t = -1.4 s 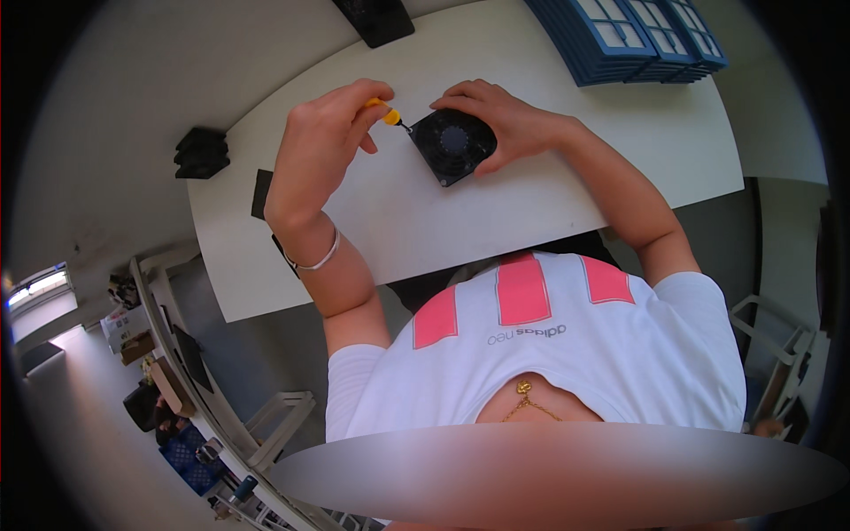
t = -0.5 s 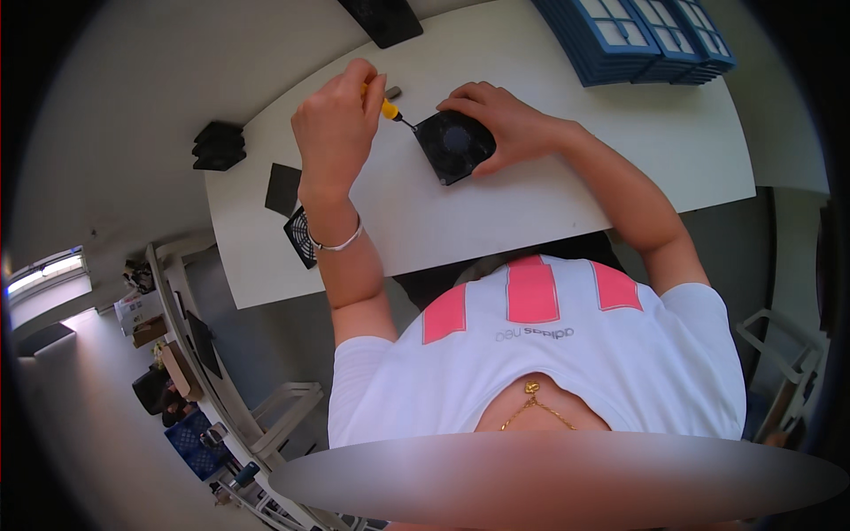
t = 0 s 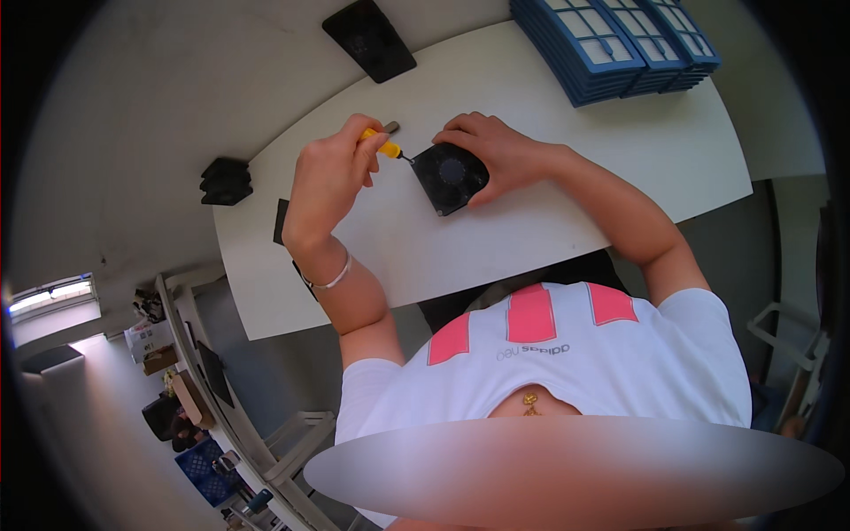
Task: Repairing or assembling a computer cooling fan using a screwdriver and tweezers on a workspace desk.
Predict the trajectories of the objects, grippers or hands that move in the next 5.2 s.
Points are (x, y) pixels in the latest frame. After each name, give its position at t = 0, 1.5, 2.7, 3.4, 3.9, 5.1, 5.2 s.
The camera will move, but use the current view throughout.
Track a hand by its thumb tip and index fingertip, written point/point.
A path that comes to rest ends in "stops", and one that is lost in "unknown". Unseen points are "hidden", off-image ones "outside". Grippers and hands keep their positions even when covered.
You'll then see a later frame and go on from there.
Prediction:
yellow-handled screwdriver: (388, 147) (397, 136) (384, 168) (379, 167) (379, 174) (371, 175) (377, 174)
black cooling fan: (450, 177) (448, 170) (453, 194) stops
black fan grille: (452, 173) (447, 166) (455, 190) (456, 189) (455, 194) stops
left hand: (381, 132)/(379, 136) (396, 111)/(390, 90) (364, 157)/(367, 129) (367, 148)/(350, 133) (366, 173)/(357, 144) (353, 164)/(335, 144) (368, 170)/(354, 140)
right hand: (475, 200)/(438, 142) (469, 194)/(435, 135) (480, 216)/(443, 156) (483, 218)/(444, 160) stops

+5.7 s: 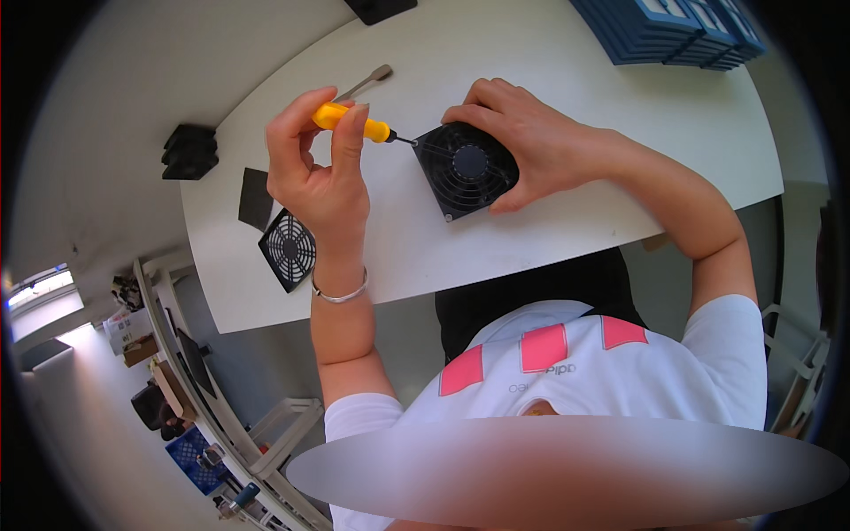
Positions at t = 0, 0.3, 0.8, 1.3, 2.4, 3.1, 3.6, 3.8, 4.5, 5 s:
yellow-handled screwdriver: (363, 126) (374, 129) (365, 140) (368, 135) (366, 148) (366, 143) (359, 154) (361, 147) (365, 153) (358, 149)
black cooling fan: (466, 167) (470, 177) (473, 185) hidden hidden (472, 184) stops
black fan grille: (470, 162) (473, 172) (475, 180) hidden hidden (474, 178) stops
left hand: (358, 105)/(325, 90) (365, 119)/(350, 80) (354, 127)/(325, 98) (351, 125)/(342, 84) (367, 130)/(334, 109) (370, 131)/(347, 103) (352, 129)/(315, 120) (359, 126)/(330, 105) (378, 130)/(352, 98) (348, 132)/(349, 116)
right hand: (502, 198)/(453, 119) (507, 205)/(457, 129) (507, 213)/(461, 136) unknown

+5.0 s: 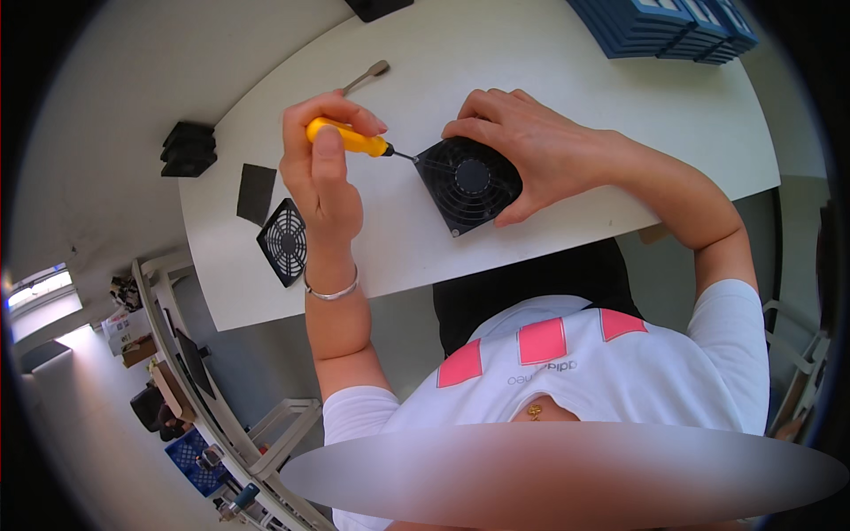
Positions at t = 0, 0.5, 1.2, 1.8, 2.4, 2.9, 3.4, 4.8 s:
yellow-handled screwdriver: (356, 141) (354, 146) (317, 143) (347, 115) (325, 233) stops
black cooling fan: (469, 182) (469, 182) (473, 177) (473, 177) (473, 177) (472, 174) (474, 173) (462, 163)
black fan grille: (471, 177) (472, 175) (490, 52) stops
gray cleaning brush: (345, 90) (345, 90) (345, 90) (345, 90) (335, 98) (331, 83) (326, 71) (365, 116)
left hand: (346, 122)/(347, 107) (367, 118)/(332, 116) (297, 111)/(309, 110) (371, 94)/(367, 98) (337, 100)/(322, 93) (324, 98)/(312, 100) (319, 77)/(321, 78) (342, 77)/(345, 84)
right hand: (505, 211)/(455, 133) (508, 208)/(452, 131) (498, 99)/(483, 16) (494, 90)/(492, 15) (481, 135)/(457, 84) (510, 186)/(462, 120) (526, 209)/(453, 126) (516, 190)/(445, 117)

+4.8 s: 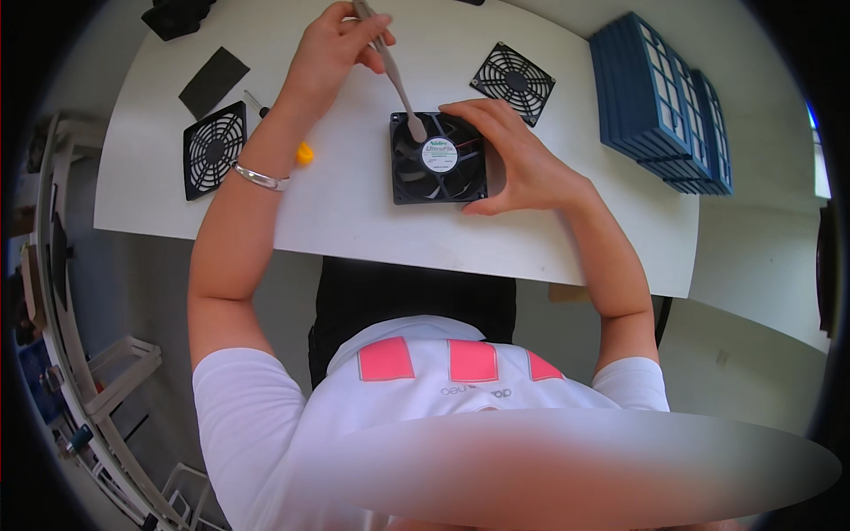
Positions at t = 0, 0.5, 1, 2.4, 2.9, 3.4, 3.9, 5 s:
gray cleaning brush: (388, 62) (384, 55) (395, 58) (372, 66) (370, 64) (390, 75) (397, 79) (415, 73)
left hand: (380, 19)/(373, 28) (366, 10)/(364, 17) (386, 17)/(383, 25) (371, 25)/(364, 34) (364, 18)/(359, 26) (392, 26)/(383, 32) (397, 31)/(390, 38) (417, 41)/(403, 36)

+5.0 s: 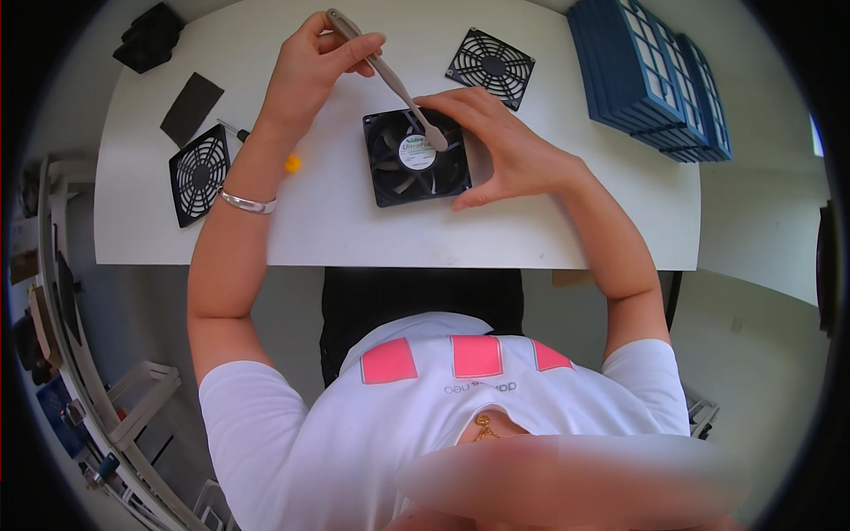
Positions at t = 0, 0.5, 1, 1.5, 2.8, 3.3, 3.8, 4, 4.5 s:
gray cleaning brush: (385, 73) (391, 75) (378, 65) (365, 57) (371, 61) (384, 64) (373, 56) (389, 67) (356, 56)
left hand: (382, 40)/(368, 38) (390, 45)/(371, 41) (365, 30)/(348, 36) (349, 23)/(334, 29) (358, 31)/(347, 28) (369, 39)/(365, 32) (354, 27)/(353, 24) (379, 38)/(378, 32) (341, 21)/(335, 21)
right hand: (457, 202)/(424, 104) (458, 200)/(427, 91) (461, 208)/(424, 83) (462, 200)/(434, 78) (462, 198)/(428, 94) (462, 199)/(427, 96) (461, 198)/(427, 97) stops

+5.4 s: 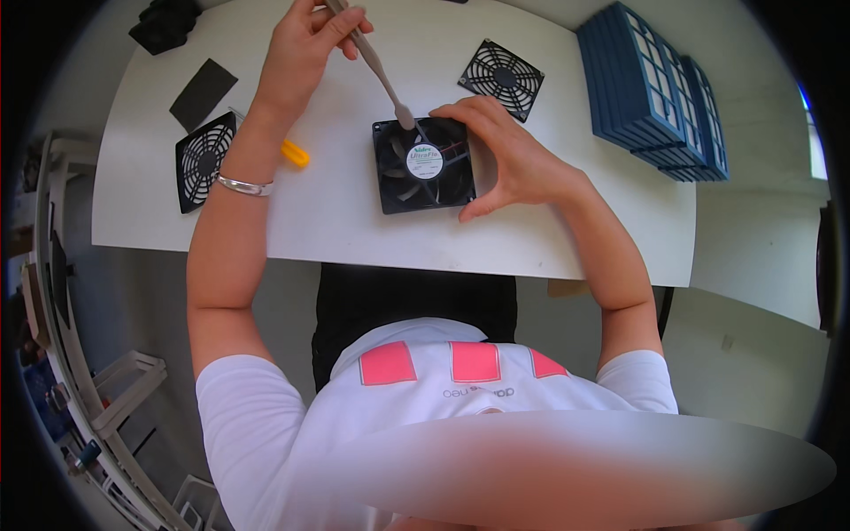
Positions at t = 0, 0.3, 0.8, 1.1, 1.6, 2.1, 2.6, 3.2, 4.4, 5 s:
black cooling fan: (424, 163) (419, 161) (414, 162) (415, 160) (428, 145) (435, 143) (434, 145) (435, 155) stops
gray cleaning brush: (371, 58) (375, 62) (383, 72) (370, 67) (343, 48) (346, 41) (372, 49) (371, 60) (369, 55) (380, 70)
left hand: (355, 14)/(348, 15) (355, 22)/(338, 16) (364, 35)/(348, 23) (346, 28)/(334, 18) (315, 11)/(303, 14) (314, 4)/(308, 11) (348, 11)/(344, 17) (350, 20)/(342, 25) (351, 13)/(335, 20) (364, 25)/(355, 28)
right hand: (463, 214)/(438, 115) (455, 218)/(441, 116) (444, 219)/(444, 118) (443, 221)/(446, 118) (449, 208)/(469, 109) (454, 214)/(476, 112) (455, 213)/(441, 125) (451, 215)/(454, 135) (449, 211)/(453, 131) (449, 212)/(445, 135)

